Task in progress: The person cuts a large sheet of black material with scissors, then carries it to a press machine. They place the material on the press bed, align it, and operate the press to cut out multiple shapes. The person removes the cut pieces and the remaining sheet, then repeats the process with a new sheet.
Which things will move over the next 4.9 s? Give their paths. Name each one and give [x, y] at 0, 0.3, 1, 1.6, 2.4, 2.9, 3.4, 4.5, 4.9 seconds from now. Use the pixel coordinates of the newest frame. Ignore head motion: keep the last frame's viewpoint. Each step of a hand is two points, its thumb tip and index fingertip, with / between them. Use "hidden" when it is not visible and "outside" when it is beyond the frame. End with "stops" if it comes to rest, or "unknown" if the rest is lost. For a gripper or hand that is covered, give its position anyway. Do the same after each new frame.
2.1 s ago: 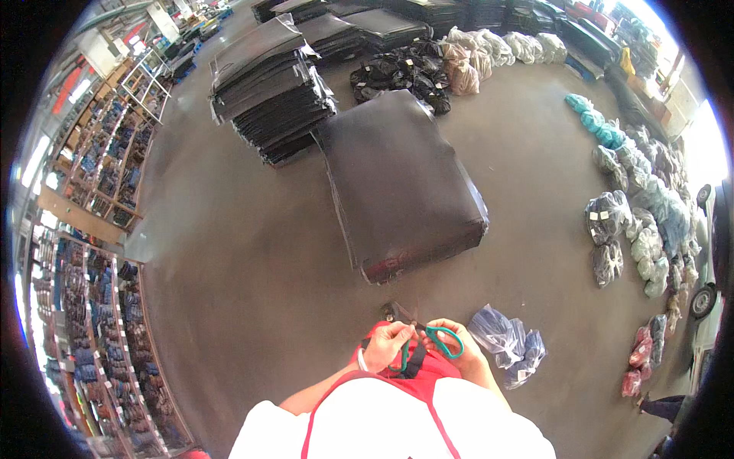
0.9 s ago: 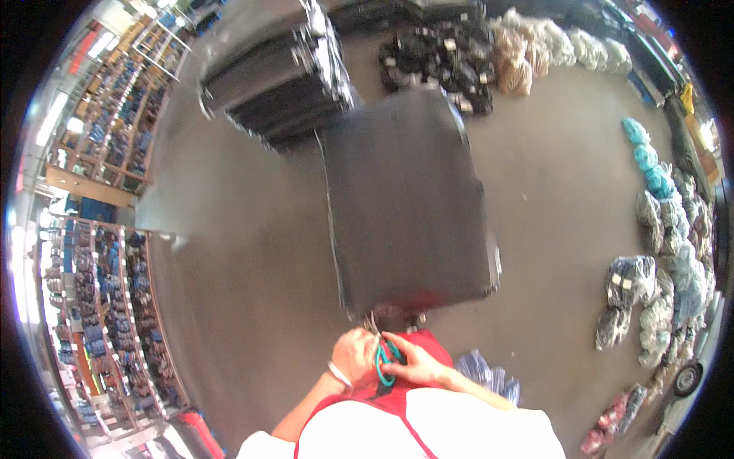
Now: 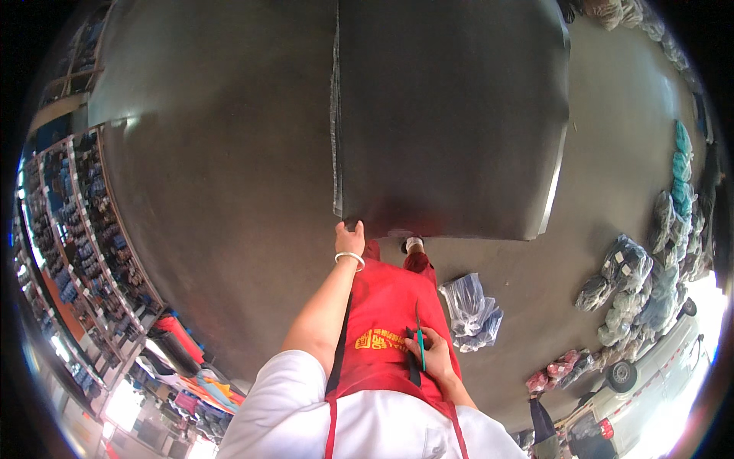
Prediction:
green-handled scissors: [420, 337] [419, 336] [415, 332] [397, 304] [407, 285] [399, 265] [400, 280] [415, 272] [421, 269]
large black sheet: [450, 103] [450, 103] [447, 114] [461, 81] [456, 118] [455, 128] [446, 140] [446, 147] [447, 153]
left hand: [360, 223]/[340, 220] [372, 221]/[350, 212] [358, 215]/[349, 232] [369, 229]/[364, 245] [352, 229]/[353, 235] [343, 229]/[349, 237] [382, 236]/[378, 232] [397, 238]/[394, 237] [393, 236]/[391, 238]
right hand: [405, 342]/[416, 330] [403, 339]/[413, 329] [401, 337]/[411, 328] [383, 306]/[388, 302] [414, 284]/[394, 279] [397, 262]/[385, 271] [400, 278]/[388, 279] [411, 276]/[405, 275] [417, 271]/[410, 270]

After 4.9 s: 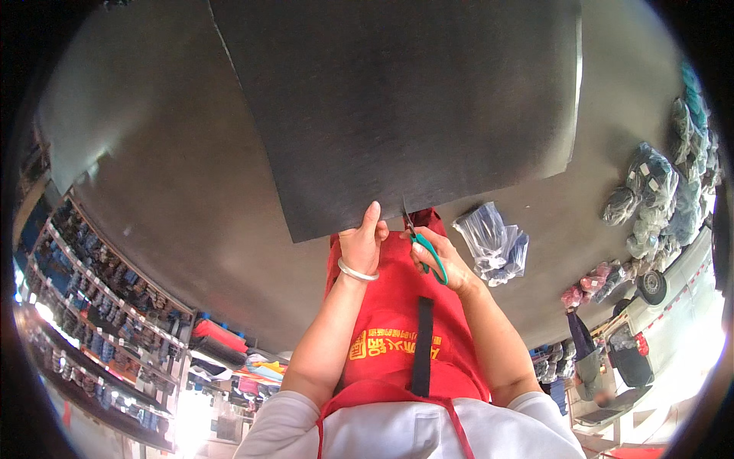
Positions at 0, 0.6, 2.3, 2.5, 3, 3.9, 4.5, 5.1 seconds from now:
green-handled scissors: [417, 239] [418, 242] [415, 205] [411, 176] [397, 92] [392, 67] [382, 55] [402, 73]
large black sheet: [413, 80] [411, 82] [406, 75] [403, 52] outside outside outside outside
left hand: [372, 205]/[371, 207] [383, 199]/[385, 207] [390, 227]/[397, 226] [395, 239]/[398, 230] [399, 267]/[398, 258] [400, 267]/[401, 260] [379, 252]/[387, 255] [344, 237]/[362, 251]
right hand: [411, 246]/[405, 239] [404, 252]/[410, 236] [399, 212]/[406, 201] [394, 180]/[402, 172] [374, 91]/[388, 92] [390, 65]/[379, 65] [373, 59]/[370, 54] [420, 77]/[392, 81]

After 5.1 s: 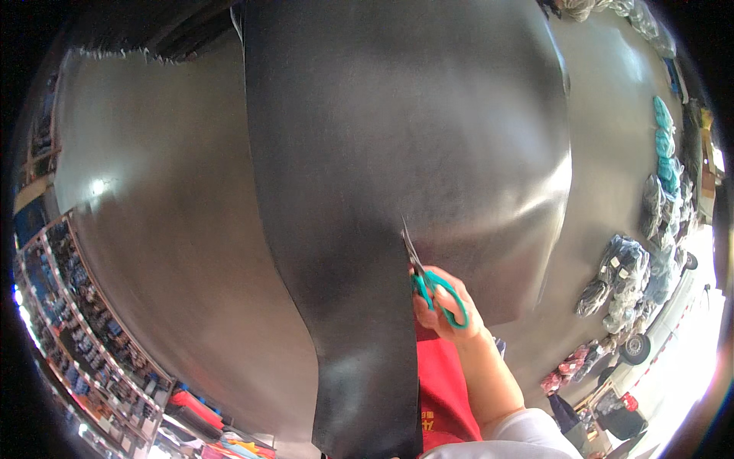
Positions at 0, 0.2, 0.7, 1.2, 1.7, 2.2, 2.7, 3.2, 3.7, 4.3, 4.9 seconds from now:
green-handled scissors: [424, 279] [435, 324] [413, 261] [400, 246] [445, 306] [397, 252] [393, 239] [385, 206] [372, 129] [361, 75] [364, 10]
large black sheet: [411, 149] [416, 145] [431, 148] [431, 159] [469, 188] [436, 170] [413, 143] [412, 130] [418, 128] [423, 111] [432, 104]
left hand: [365, 378]/[377, 386] [343, 386]/[361, 396] [274, 427]/[310, 442] [225, 449]/outside unknown
right hand: [438, 292]/[415, 278] [465, 329]/[417, 322] [423, 258]/[397, 263] [408, 242]/[387, 251] [463, 313]/[429, 308] [411, 247]/[380, 254] [404, 232]/[381, 240] [379, 198]/[378, 214] [364, 112]/[373, 135] [352, 61]/[362, 81] outside/[361, 13]

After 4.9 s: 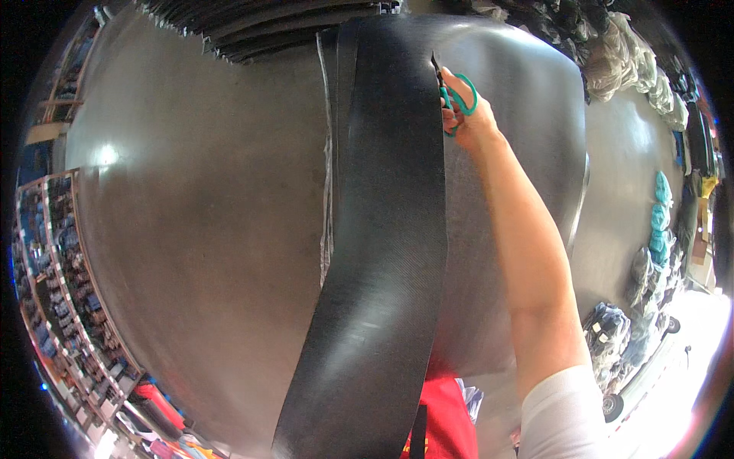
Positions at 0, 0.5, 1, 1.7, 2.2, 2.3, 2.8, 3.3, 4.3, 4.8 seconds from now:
green-handled scissors: [446, 87] [451, 104] [418, 138] [416, 129] [395, 157] [383, 171] [366, 239] [322, 277] [383, 364] [372, 399]
large black sheet: [470, 178] [463, 182] [466, 177] [460, 175] [448, 182] [446, 188] [429, 208] [404, 251] [415, 383] [415, 383]
black strip of material: hidden hidden hidden hidden hidden hidden hidden [288, 327] [248, 444] outside
left hand: [346, 433]/[353, 437] [351, 449]/[353, 453] [334, 422]/[337, 435] [388, 179]/[355, 163] [372, 232]/[355, 215] [373, 247]/[357, 229] [341, 304]/[326, 285] [309, 344]/[298, 328] outside outside
right hand: [439, 70]/[440, 87] [435, 107]/[440, 117] [409, 155]/[416, 150] [407, 148]/[419, 143] [393, 179]/[396, 154] [381, 192]/[388, 168] [354, 263]/[374, 242] [313, 298]/[334, 282] [367, 364]/[381, 360] [346, 397]/[358, 391]

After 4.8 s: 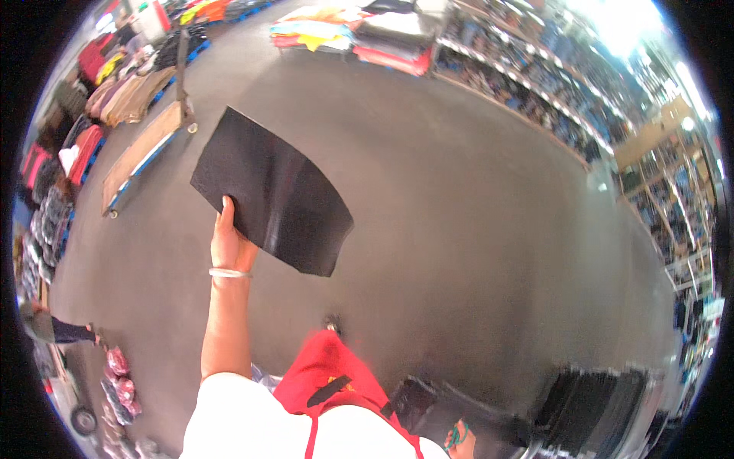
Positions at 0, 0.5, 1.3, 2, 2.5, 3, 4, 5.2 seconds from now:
green-handled scissors: [455, 434] [403, 292] [330, 107] [284, 39] [287, 25] [289, 15] [313, 1] outside
black strip of material: [273, 193] [207, 146] [225, 102] [222, 46] [227, 21] [235, 1] outside outside
left hand: [226, 197]/[242, 186] [207, 162]/[206, 167] [215, 105]/[218, 111] [215, 46]/[215, 49] [222, 22]/[223, 23] [231, 1]/[232, 3] outside outside
right hand: [460, 420]/[455, 424] [403, 227]/[406, 235] [329, 106]/[338, 109] [280, 39]/[287, 42] [293, 53]/[299, 53] [286, 17]/[287, 18] [310, 1]/[312, 3] outside

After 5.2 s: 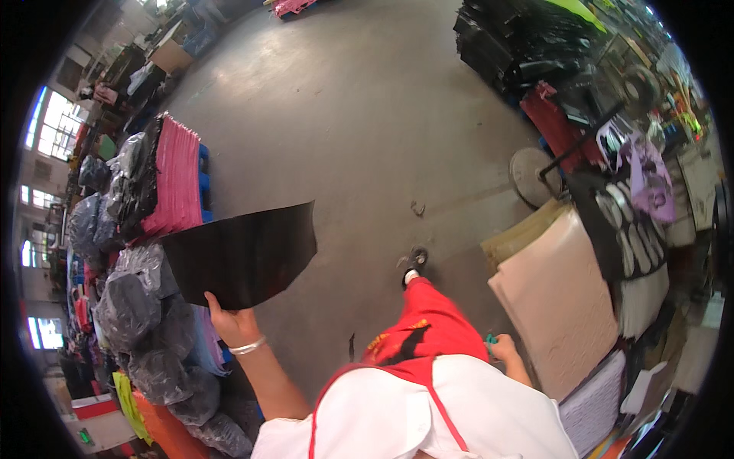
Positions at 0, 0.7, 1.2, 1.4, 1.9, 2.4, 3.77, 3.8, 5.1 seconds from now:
green-handled scissors: [490, 340] [448, 111] [446, 31] [434, 5] outside outside outside outside outside
black strip of material: [243, 255] [315, 39] outside outside outside outside outside outside outside
left hand: [206, 291]/[215, 272] [299, 37]/[300, 42] outside outside outside outside outside outside outside
right hand: [481, 344]/[489, 343] [442, 111]/[454, 118] [440, 30]/[447, 36] [429, 5]/[436, 9] outside outside outside outside outside

